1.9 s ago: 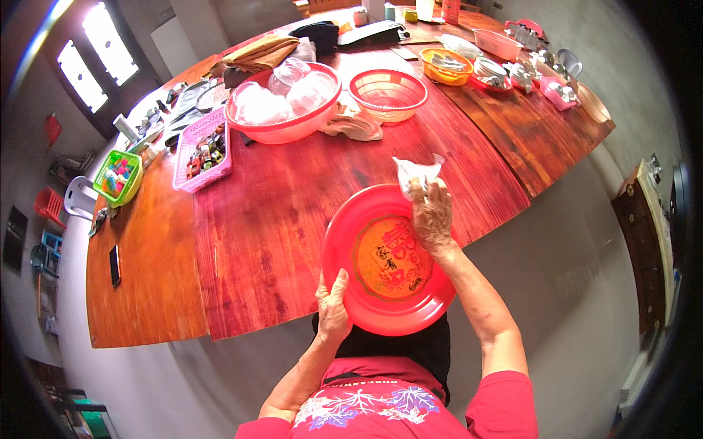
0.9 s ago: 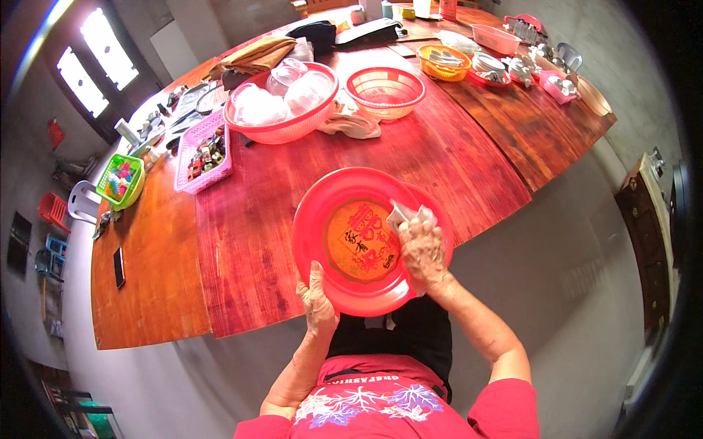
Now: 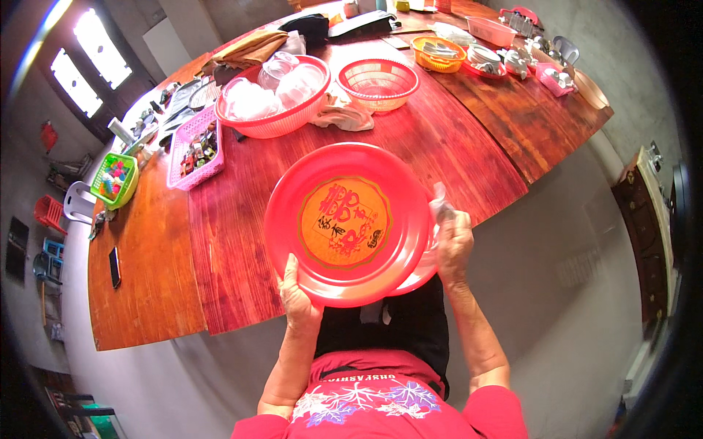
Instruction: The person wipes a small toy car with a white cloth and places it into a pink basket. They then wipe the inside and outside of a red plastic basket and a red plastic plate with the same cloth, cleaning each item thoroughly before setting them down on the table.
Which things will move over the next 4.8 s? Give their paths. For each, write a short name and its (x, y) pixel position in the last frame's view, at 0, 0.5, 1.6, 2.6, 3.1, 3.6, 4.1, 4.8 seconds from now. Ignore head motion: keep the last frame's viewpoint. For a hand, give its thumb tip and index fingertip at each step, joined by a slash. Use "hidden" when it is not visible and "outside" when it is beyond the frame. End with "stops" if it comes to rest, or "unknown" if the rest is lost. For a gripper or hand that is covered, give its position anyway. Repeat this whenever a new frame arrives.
red plastic plate with gold center: (347, 224) (377, 229) (369, 219) (369, 239) (396, 266) (391, 263) (366, 243) (353, 219)
white cloth: (442, 205) (442, 173) (397, 307) (379, 226) (370, 199) (397, 174) (416, 187) (444, 187)
left hand: (295, 256)/(290, 243) (338, 274)/(324, 256) (330, 260)/(302, 243) (332, 271)/(313, 249) (348, 281)/(339, 251) (348, 280)/(339, 251) (320, 276)/(301, 251) (283, 259)/(283, 230)
right hand: (436, 221)/(434, 220) (459, 209)/(436, 184) (430, 248)/(412, 237) (376, 257)/(365, 239) (345, 252)/(321, 243) (392, 197)/(381, 176) (415, 195)/(418, 168) (431, 192)/(431, 176)

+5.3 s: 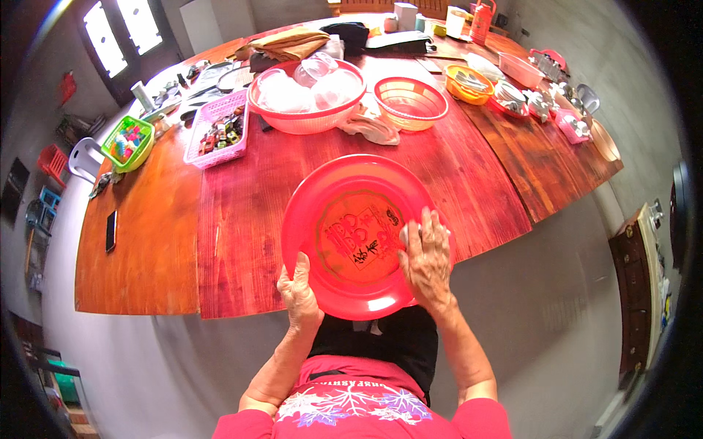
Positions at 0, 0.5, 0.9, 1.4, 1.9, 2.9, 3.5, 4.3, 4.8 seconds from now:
red plastic plate with gold center: (360, 237) (376, 243) (359, 244) (356, 228) (360, 212) (348, 228) (332, 223) (360, 231) (360, 226)
white cloth: (409, 234) (366, 232) (407, 216) (417, 259) (462, 221) hidden (405, 204) (329, 167) (311, 253)
left hand: (300, 254)/(295, 247) (320, 261)/(327, 253) (308, 260)/(307, 253) (298, 238)/(269, 220) (355, 266)/(354, 246) (335, 290)/(318, 277) (288, 269)/(270, 244) (297, 262)/(308, 274) (273, 268)/(307, 255)
right hand: (402, 254)/(414, 221) (341, 276)/(327, 255) (398, 231)/(384, 212) (389, 298)/(379, 291) (418, 266)/(427, 248) (333, 199)/(332, 161) (398, 226)/(401, 203) (323, 199)/(318, 164) (312, 279)/(303, 258)

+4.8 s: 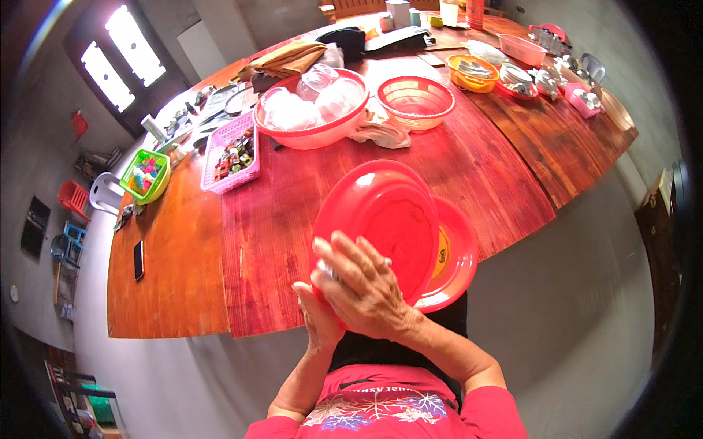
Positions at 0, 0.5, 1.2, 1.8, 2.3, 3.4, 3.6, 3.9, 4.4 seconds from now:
red plastic plate with gold center: (376, 236) (354, 235) (403, 219) (428, 103) (421, 96) stops
red plastic plate with gold center: (447, 252) (447, 252) (447, 252) (447, 252) (447, 252) (460, 245) (441, 258) (423, 249) (407, 238)
white cloth: (327, 269) (427, 209) (462, 222) (484, 230) (481, 233) (456, 270) (384, 265) (374, 250) (395, 210)
left hand: (294, 286)/(328, 269) (280, 272)/(304, 251) (388, 277)/(381, 271) (432, 133)/(433, 122) (429, 124)/(426, 115) (361, 250)/(361, 249) (361, 251)/(367, 248) (363, 249)/(370, 254) (366, 250)/(372, 251)
right hand: (330, 294)/(319, 275) (423, 223)/(430, 200) (439, 202)/(441, 183) (488, 235)/(487, 221) (485, 236)/(484, 223) (429, 247)/(438, 233) (386, 276)/(384, 260) (375, 252)/(372, 244) (397, 222)/(396, 207)

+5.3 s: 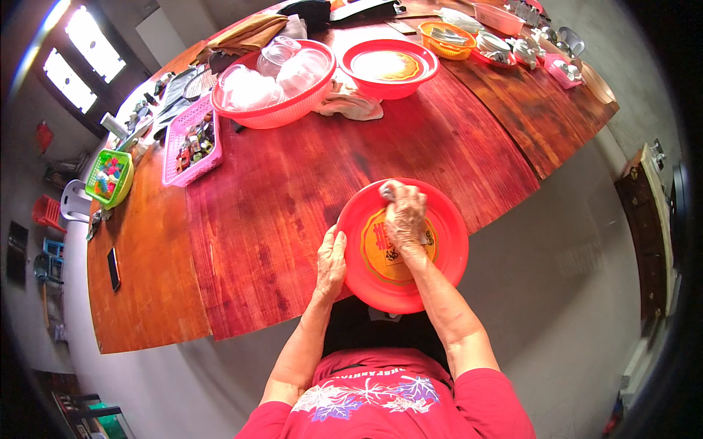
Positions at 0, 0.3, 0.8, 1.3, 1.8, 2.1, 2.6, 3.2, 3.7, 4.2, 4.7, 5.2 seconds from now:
red plastic plate with gold center: (401, 245) (399, 244) (399, 240) (399, 241) (399, 243) (400, 243) (398, 239) (395, 239) (398, 243) (409, 226) (384, 210) (353, 223)
white cloth: (388, 192) (344, 246) (349, 238) (422, 195) (407, 284) (397, 294) (369, 265) (346, 264) (418, 287) (420, 264) (306, 243) (402, 144)
left hand: (341, 233)/(346, 223) (321, 228)/(343, 228) (336, 227)/(342, 222) (348, 235)/(346, 225) (346, 236)/(344, 226) (347, 235)/(345, 225) (347, 237)/(344, 226) (328, 230)/(336, 227) (333, 223)/(340, 220) (407, 285)/(403, 251) (342, 262)/(340, 246) (340, 268)/(328, 262)
right hand: (396, 202)/(393, 186) (352, 254)/(337, 239) (353, 245)/(346, 237) (431, 208)/(423, 197) (409, 298)/(410, 280) (408, 305)/(400, 294) (381, 279)/(373, 264) (351, 282)/(347, 256) (426, 299)/(419, 287) (432, 278)/(422, 266) (316, 261)/(305, 254) (403, 154)/(403, 140)

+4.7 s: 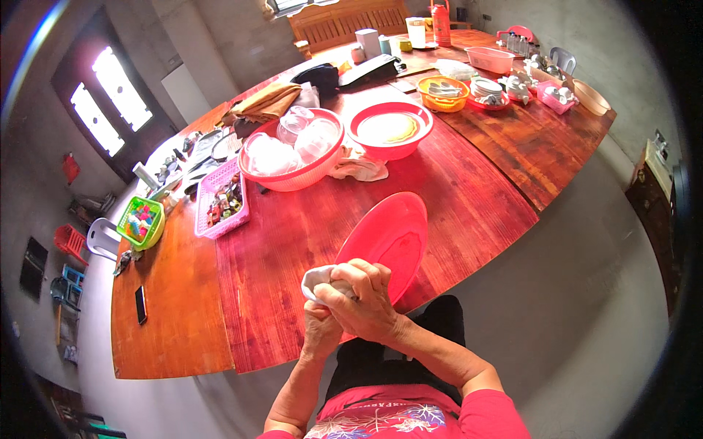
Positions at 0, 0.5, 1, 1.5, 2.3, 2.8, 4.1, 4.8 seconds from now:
red plastic plate with gold center: (381, 255) (361, 268) (352, 271) (342, 269) (337, 270) (352, 266) (347, 284) (349, 280)
white cloth: (320, 282) (399, 200) (327, 221) (399, 234) (373, 220) (298, 263) (343, 211) (309, 253)
left hand: (351, 300)/(350, 288) (351, 308)/(341, 302) (337, 311)/(329, 304) (324, 296)/(311, 285) (288, 290)/(306, 298) (293, 297)/(314, 308) (333, 315)/(324, 299) (336, 317)/(327, 310)
right hand: (328, 298)/(318, 289) (400, 209)/(400, 197) (331, 252)/(332, 220) (391, 250)/(399, 231) (366, 238)/(372, 218) (313, 272)/(308, 265) (352, 220)/(349, 210) (307, 275)/(312, 267)

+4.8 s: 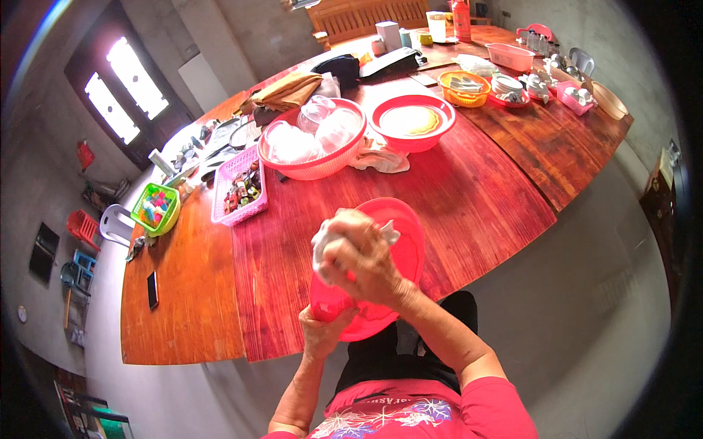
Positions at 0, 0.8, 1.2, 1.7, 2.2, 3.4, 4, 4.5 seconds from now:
red plastic plate with gold center: (369, 271) (365, 281) (356, 275) (354, 274) (350, 272) (350, 285) (348, 287) (352, 292)
white cloth: (332, 241) (334, 238) (367, 205) (383, 202) (388, 213) (391, 257) (362, 255) (368, 279)
left hand: (354, 308)/(345, 300) (345, 298)/(338, 274) (341, 303)/(332, 289) (337, 308)/(327, 295) (327, 304)/(315, 288) (318, 301)/(307, 288) (316, 301)/(307, 287) (319, 305)/(315, 293)
right hand: (328, 264)/(334, 256) (340, 261)/(337, 253) (360, 218)/(367, 209) (380, 217)/(385, 210) (385, 217)/(385, 208) (395, 263)/(394, 247) (355, 263)/(352, 244) (365, 289)/(357, 271)

